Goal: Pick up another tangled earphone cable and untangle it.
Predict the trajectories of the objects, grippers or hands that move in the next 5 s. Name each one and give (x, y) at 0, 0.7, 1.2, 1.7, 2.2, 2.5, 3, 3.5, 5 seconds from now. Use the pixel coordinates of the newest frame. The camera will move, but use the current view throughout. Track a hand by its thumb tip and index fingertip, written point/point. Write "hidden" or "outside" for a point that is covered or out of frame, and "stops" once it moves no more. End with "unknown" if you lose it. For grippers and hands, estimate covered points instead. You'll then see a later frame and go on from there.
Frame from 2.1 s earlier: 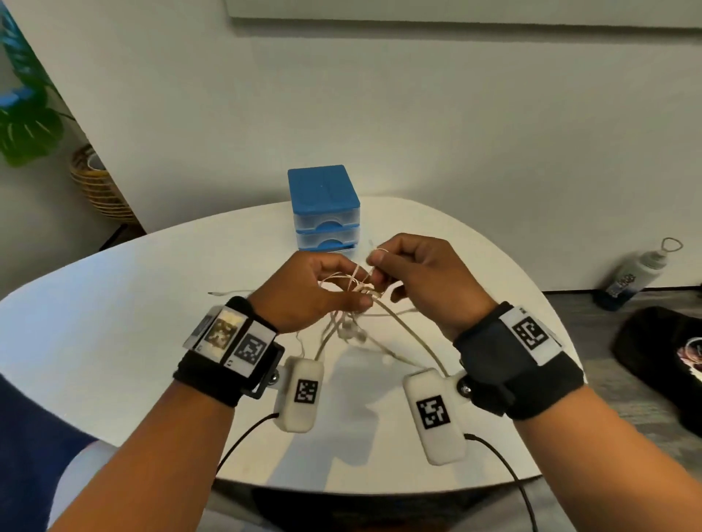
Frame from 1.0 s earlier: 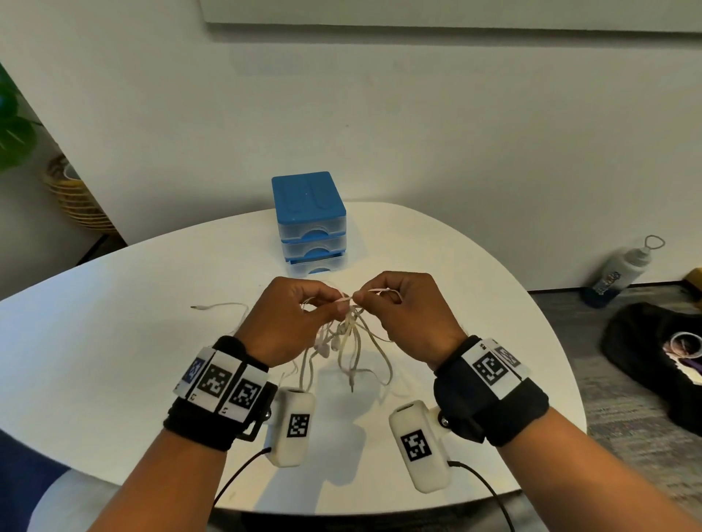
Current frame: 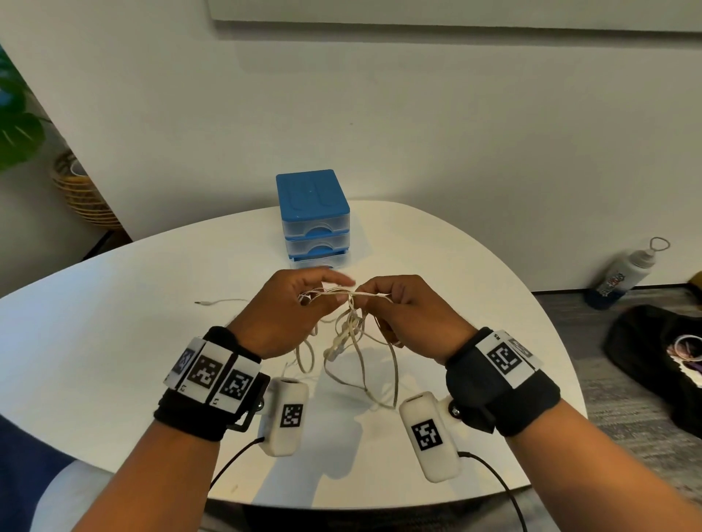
white earphone cable: (346, 307) (346, 302) (351, 292) (363, 304) (356, 303) (351, 308) (339, 319) (344, 314) (360, 306)
white earphone cable with flat cord: (360, 356) (347, 347) (346, 336) (377, 335) (369, 341) (367, 343) (322, 354) (331, 359) (354, 370)
left hand: (347, 290)/(353, 277) (344, 278)/(355, 299) (365, 311)/(355, 297) (342, 303)/(334, 306) (342, 310)/(334, 291) (369, 331)/(363, 324) (338, 304)/(344, 322) (349, 314)/(348, 315) (364, 320)/(357, 309)
right hand: (356, 294)/(356, 313) (351, 300)/(347, 294) (371, 284)/(369, 285) (393, 265)/(390, 253) (379, 268)/(372, 256) (374, 273)/(361, 265) (352, 314)/(354, 312) (360, 288)/(358, 297) (396, 267)/(397, 271)

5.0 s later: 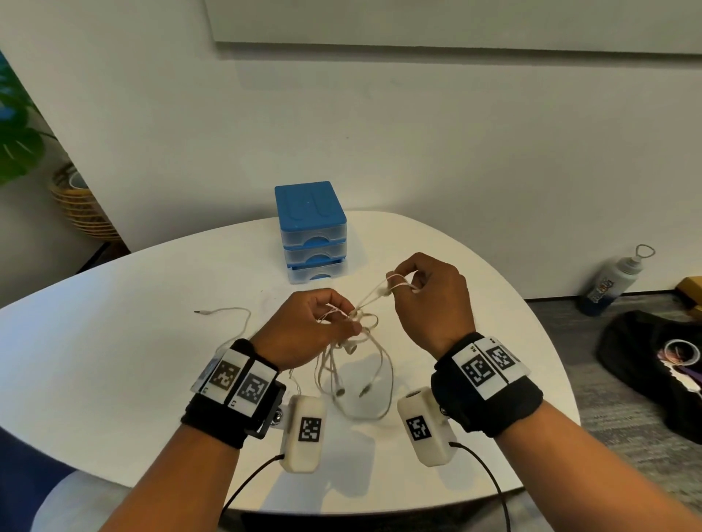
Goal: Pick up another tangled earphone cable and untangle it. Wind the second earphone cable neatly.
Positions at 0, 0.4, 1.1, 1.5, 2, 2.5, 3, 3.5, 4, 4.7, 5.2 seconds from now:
white earphone cable: (359, 309) (339, 305) (318, 291) (335, 235) (329, 239) (334, 207) (357, 356) (327, 362) (329, 354) (337, 328) (364, 362)
white earphone cable with flat cord: (353, 371) (346, 355) (334, 323) stops
left hand: (362, 323)/(356, 312) (323, 262)/(329, 254) (328, 153)/(347, 157) (323, 138)/(346, 140) (318, 144)/(336, 142) (297, 184)/(307, 180) (268, 296)/(280, 264) (206, 319)/(207, 314) (237, 322)/(238, 323) (327, 245)/(338, 259) (337, 284)/(342, 281)
right hand: (393, 271)/(393, 276) (386, 277)/(389, 288) (325, 263)/(343, 242) (325, 262)/(346, 261) (321, 258)/(316, 272) (335, 204)/(335, 225) (346, 293)/(361, 302) (341, 346)/(343, 340) (329, 338)/(333, 339) (331, 314)/(321, 324) (349, 287)/(341, 308)

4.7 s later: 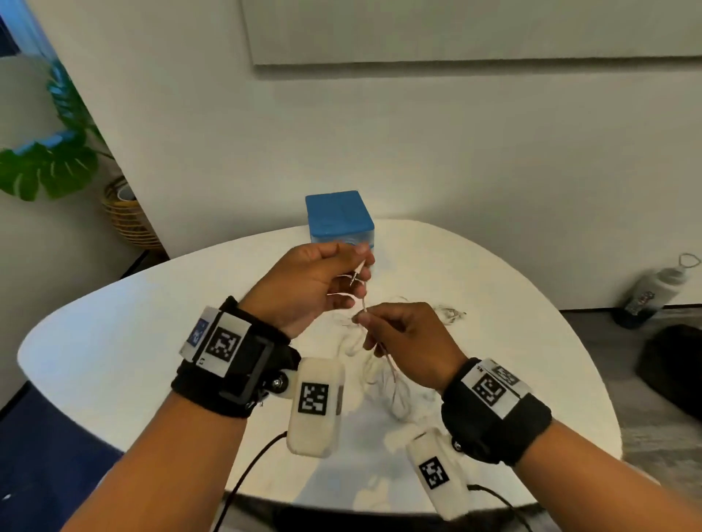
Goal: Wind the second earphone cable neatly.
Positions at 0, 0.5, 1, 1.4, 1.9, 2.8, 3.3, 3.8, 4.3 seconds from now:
white earphone cable: (370, 327) (396, 360) (373, 316) (391, 309) (364, 294) (356, 289) (371, 296) (364, 303) (361, 283)
left hand: (362, 247)/(372, 260) (369, 285)/(374, 283) (359, 263)/(372, 260) (387, 301)/(397, 301) (346, 257)/(359, 253) (348, 264)/(359, 257) (355, 288)/(366, 288) (346, 290)/(356, 292) (353, 263)/(363, 255)
right hand: (363, 314)/(354, 323) (382, 286)/(375, 307) (373, 331)/(370, 352) (413, 269)/(402, 291) (380, 326)/(374, 337) (359, 339)/(354, 357) (393, 279)/(391, 297) (382, 291)/(382, 310) (367, 332)/(357, 345)

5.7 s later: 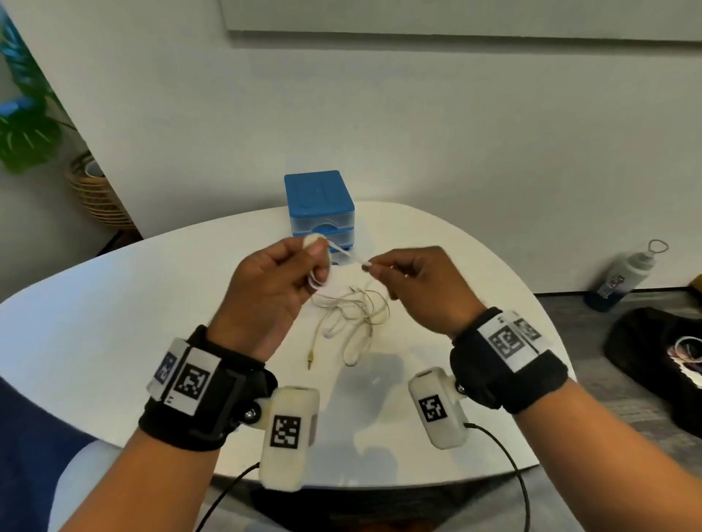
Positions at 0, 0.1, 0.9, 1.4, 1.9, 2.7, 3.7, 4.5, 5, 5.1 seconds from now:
white earphone cable: (320, 258) (302, 264) (332, 301) (335, 305) (329, 301) (331, 299) (338, 298) (345, 306) (376, 311) (404, 316)
left hand: (322, 248)/(330, 252) (290, 239)/(297, 237) (333, 277)/(337, 298) (337, 278)/(352, 293) (321, 268)/(340, 284) (324, 276)/(328, 279) (333, 279)/(344, 276) (341, 288)/(343, 286) (371, 303)/(371, 305) (397, 317)/(392, 314)
right hand: (373, 262)/(364, 268) (347, 310)/(335, 315) (340, 297)/(333, 300) (349, 297)/(345, 301) (349, 304)/(342, 298) (344, 289)/(339, 279) (350, 290)/(330, 282) (349, 314)/(338, 302) (383, 314)/(376, 307) (414, 315)/(411, 310)

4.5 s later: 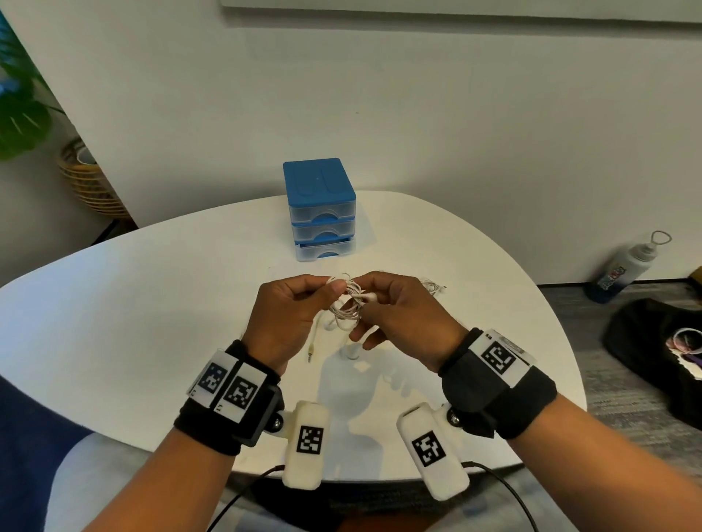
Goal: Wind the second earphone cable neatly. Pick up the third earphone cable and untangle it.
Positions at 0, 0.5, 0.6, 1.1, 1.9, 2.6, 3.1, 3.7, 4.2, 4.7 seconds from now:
white earphone cable: (348, 299) (379, 304) (407, 309) (436, 319) hidden hidden (433, 319) stops
white earphone cable with flat cord: (335, 332) (335, 332) (335, 332) (335, 332) (375, 302) (285, 323) (271, 310) (266, 295) (281, 283) (330, 271)
left hand: (343, 281)/(345, 278) (373, 296)/(374, 298) (400, 310)/(395, 307) (434, 315)/(415, 319) (360, 336)/(345, 324) (334, 251)/(321, 255) (298, 304)/(292, 296) (253, 234)/(246, 256) (158, 247)/(169, 243) (148, 274)/(154, 290)
right hand: (351, 308)/(340, 295) (386, 307)/(378, 300) (418, 308)/(414, 302) (445, 318)/(450, 319) (414, 296)/(426, 301) (354, 227)/(344, 241) (344, 115)/(339, 139) (384, 216)/(371, 223) (390, 275)/(402, 270) (399, 213)/(408, 212)

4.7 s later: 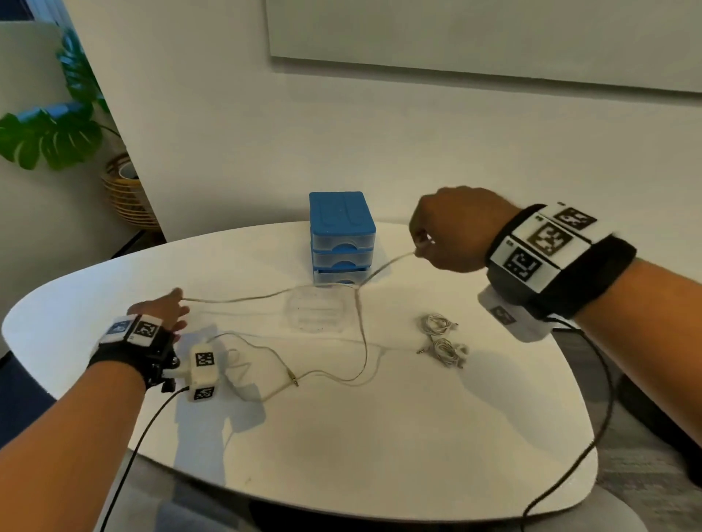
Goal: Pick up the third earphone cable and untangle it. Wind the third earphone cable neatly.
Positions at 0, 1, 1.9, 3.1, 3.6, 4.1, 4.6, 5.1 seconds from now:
white earphone cable with flat cord: (353, 298) (339, 334) (330, 255) (312, 324) (361, 356) (357, 332) (354, 297) (314, 287)
left hand: (178, 285)/(180, 301) (320, 294)/(334, 318) (235, 276)/(232, 292) (304, 363)/(295, 370) (358, 313)/(354, 321) (334, 277)/(351, 288) (342, 304)/(355, 296) (307, 253)/(323, 243)
right hand: (418, 249)/(426, 249) (332, 255)/(339, 262) (391, 218)/(390, 240) (328, 328)/(347, 338) (370, 304)/(364, 318) (371, 316)/(366, 320) (371, 283)/(361, 304) (314, 341)/(306, 350)

